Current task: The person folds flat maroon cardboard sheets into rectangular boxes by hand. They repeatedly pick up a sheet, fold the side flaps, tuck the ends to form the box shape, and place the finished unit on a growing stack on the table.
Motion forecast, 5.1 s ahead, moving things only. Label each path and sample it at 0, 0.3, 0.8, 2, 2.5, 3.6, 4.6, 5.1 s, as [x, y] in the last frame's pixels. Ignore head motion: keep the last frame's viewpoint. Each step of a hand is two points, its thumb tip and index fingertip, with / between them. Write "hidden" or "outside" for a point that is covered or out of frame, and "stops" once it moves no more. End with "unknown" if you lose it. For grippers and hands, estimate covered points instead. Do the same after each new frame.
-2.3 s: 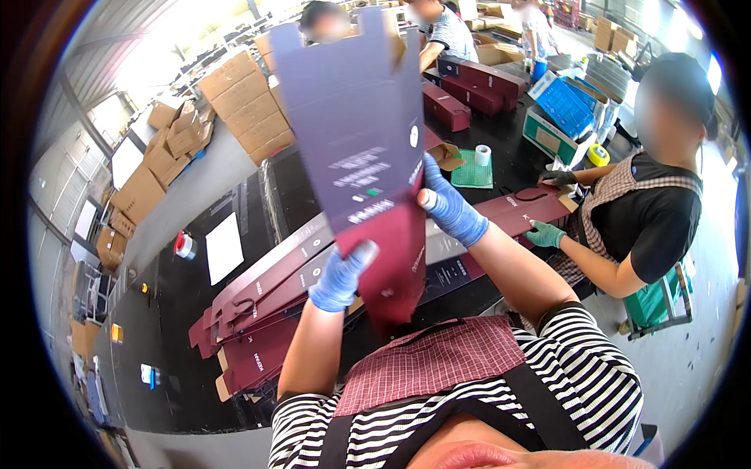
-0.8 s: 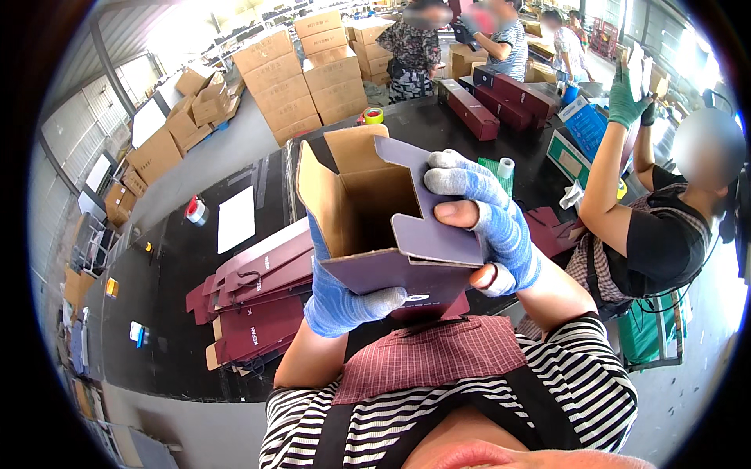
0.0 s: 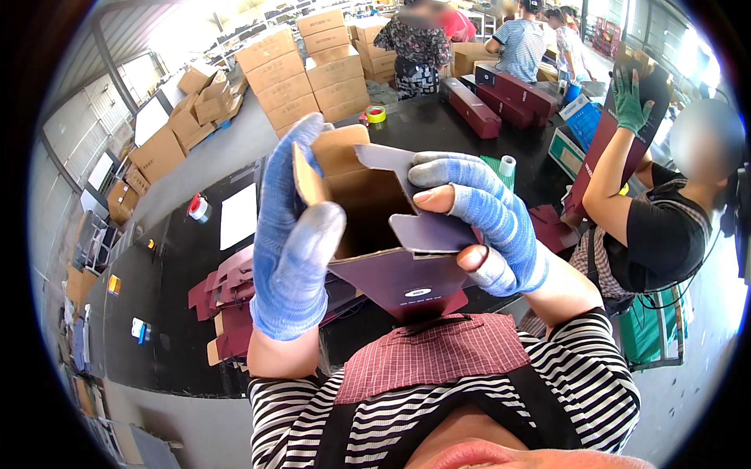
maroon and navy cardboard box: [387, 229] [391, 233] [383, 259] [417, 248] [416, 252] [428, 230] [387, 187] [450, 106]
left hand: [331, 218]/[307, 132] [375, 267]/[326, 170] [403, 296]/[326, 169] [390, 284]/[397, 244] [394, 302]/[403, 232] [415, 322]/[414, 217] [358, 205]/[339, 180] [422, 157]/[415, 149]
right hand: [458, 255]/[426, 196] [467, 261]/[430, 214] [446, 284]/[391, 213] [441, 305]/[424, 237] [441, 303]/[421, 227] [470, 220]/[433, 159] [414, 289]/[418, 239] [479, 163]/[487, 161]

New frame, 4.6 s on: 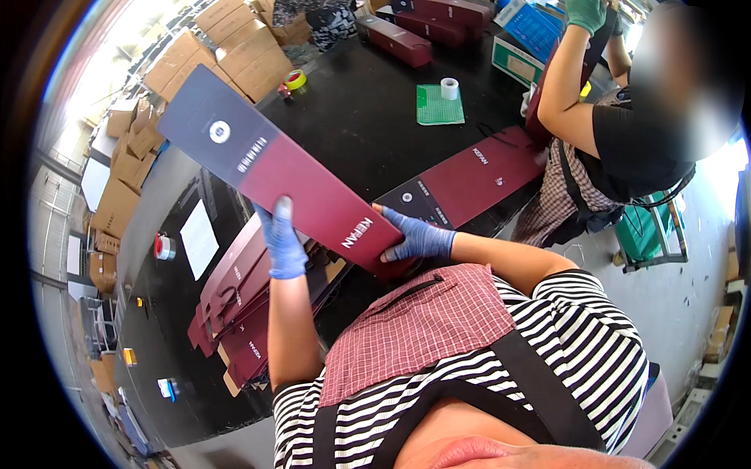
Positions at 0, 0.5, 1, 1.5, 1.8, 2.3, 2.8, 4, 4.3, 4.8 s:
maroon and navy cardboard box: [293, 182] [346, 46] [372, 62] stops
maroon and navy cardboard box: [464, 184] [464, 184] [452, 186] [455, 190] [415, 197] [280, 414] outside [306, 467] [349, 316] [394, 237]
left hand: [287, 197]/[263, 174] [347, 112]/[339, 104] [380, 229]/[364, 206] [370, 201]/[368, 207] [282, 119]/[319, 125] [247, 178]/[304, 110] [332, 219]/[313, 147] [275, 215]/[216, 81] [341, 278]/[266, 133] [404, 294]/[368, 177]
right hand: [382, 259]/[371, 202] [416, 96]/[424, 91] [437, 252]/[415, 217] [443, 250]/[424, 215] [444, 172]/[434, 154] [450, 46]/[399, 42] [414, 64]/[337, 81] [405, 330]/[415, 89] [418, 288]/[436, 66] [486, 309]/[432, 90]

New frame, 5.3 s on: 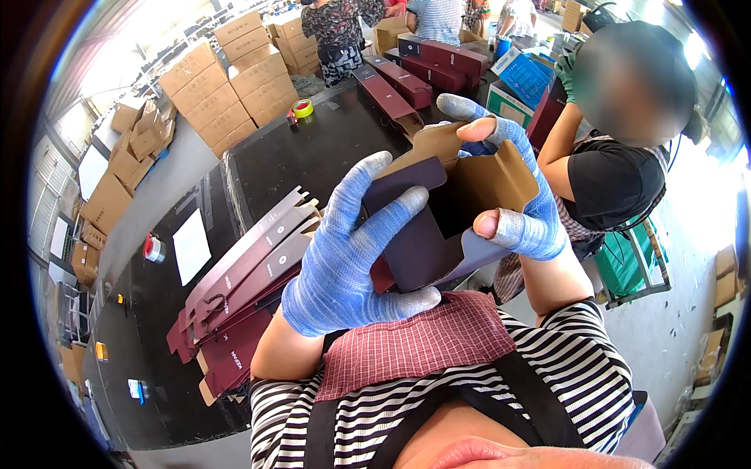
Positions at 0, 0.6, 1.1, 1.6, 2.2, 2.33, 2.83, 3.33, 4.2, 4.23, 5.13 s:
maroon and navy cardboard box: [437, 217] [437, 224] [454, 222] [454, 221] [458, 227] [457, 221] [451, 221] [443, 225] [467, 219] [467, 219] [462, 214]
left hand: [434, 299]/[418, 194] [430, 304]/[424, 211] [455, 297]/[449, 205] [456, 299]/[430, 212] [450, 302]/[467, 226] [450, 291]/[461, 222] [447, 288]/[462, 232] [460, 280]/[440, 178] [481, 269]/[443, 166] [481, 269]/[444, 165] [477, 262]/[438, 162]
right hand: [477, 232]/[466, 124] [474, 222]/[467, 143] [500, 213]/[485, 121] [505, 212]/[473, 125] [485, 195]/[481, 119] [495, 217]/[483, 115] [480, 227]/[470, 132] [464, 194]/[452, 164] [488, 191]/[481, 161] [488, 191]/[480, 161] [473, 162]/[465, 147]

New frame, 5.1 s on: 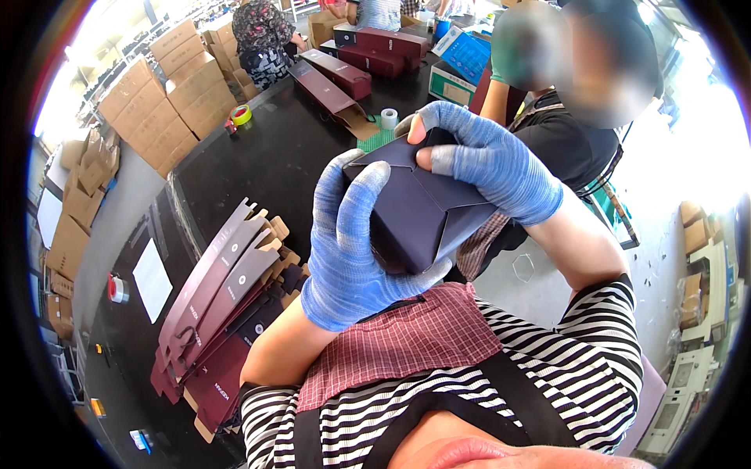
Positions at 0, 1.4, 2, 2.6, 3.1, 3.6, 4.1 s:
maroon and navy cardboard box: [417, 205] [291, 108] stops
maroon and navy cardboard box: [219, 307] [219, 307] [219, 307] [219, 307] [231, 304] stops
left hand: [442, 259]/[386, 162] [288, 144]/[272, 140] [311, 320]/[303, 313] [219, 313]/[196, 304] [214, 315]/[205, 301] [210, 315]/[200, 307] [216, 317]/[206, 309]
right hand: [425, 155]/[413, 138] [348, 156]/[359, 139] [393, 253]/[390, 253] [420, 262]/[417, 258] [419, 292]/[418, 290] [402, 289]/[402, 291] [400, 292]/[401, 296]

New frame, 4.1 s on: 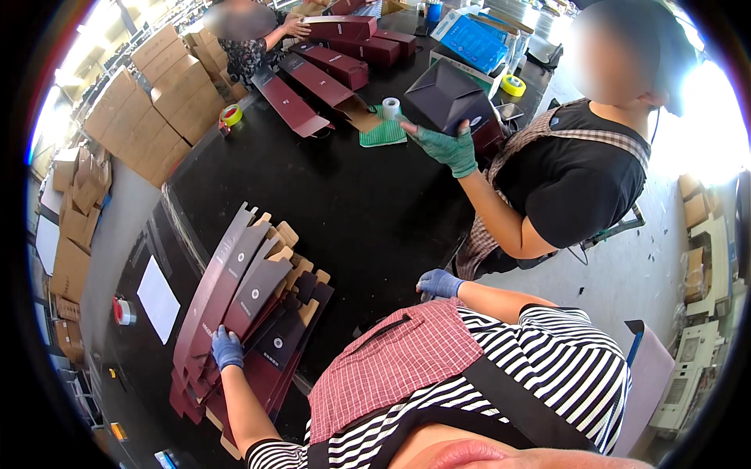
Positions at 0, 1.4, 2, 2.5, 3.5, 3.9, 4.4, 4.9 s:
maroon and navy cardboard box: [241, 317] [247, 298] [259, 211] [295, 227] [227, 360] [287, 306] [326, 375] [354, 380]
left hand: [230, 332]/[218, 325] [230, 290]/[224, 285] [245, 269]/[236, 251] [322, 251]/[244, 206] [75, 365]/[104, 228] [198, 351]/[183, 197] [262, 301]/[183, 194] [354, 384]/[226, 214]
right hand: [416, 288]/[417, 292] [434, 280]/[438, 286] [316, 161]/[309, 136] [392, 214]/[304, 151] [366, 291]/[291, 278] [381, 270]/[313, 265] [493, 398]/[429, 325] [448, 358]/[375, 249]

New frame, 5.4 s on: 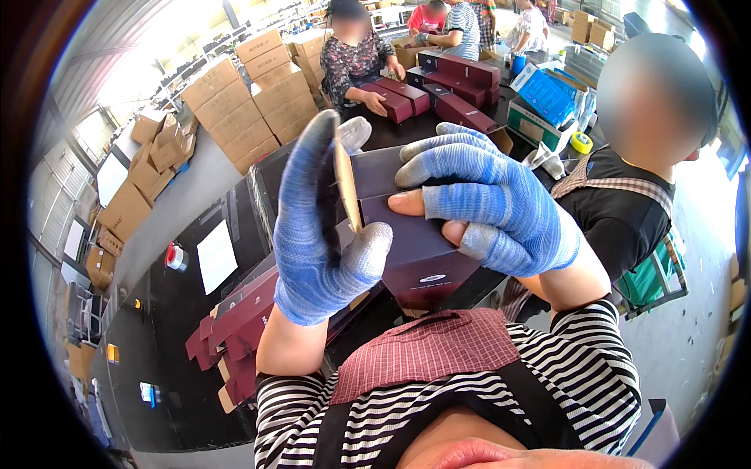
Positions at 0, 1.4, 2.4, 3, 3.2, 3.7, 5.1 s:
maroon and navy cardboard box: [405, 223] [408, 219] [404, 221] [415, 200] [414, 199] [336, 181] [403, 126]
left hand: [388, 228]/[319, 120] [382, 241]/[393, 198] [383, 266]/[394, 197] [417, 246]/[391, 163] [419, 258]/[385, 179] [372, 247]/[353, 216] [317, 335]/[303, 319]
right hand: [453, 237]/[408, 202] [435, 279]/[431, 188] [428, 275]/[426, 189] [429, 248]/[444, 145] [435, 253]/[448, 156] [387, 241]/[388, 184] [410, 272]/[406, 273]

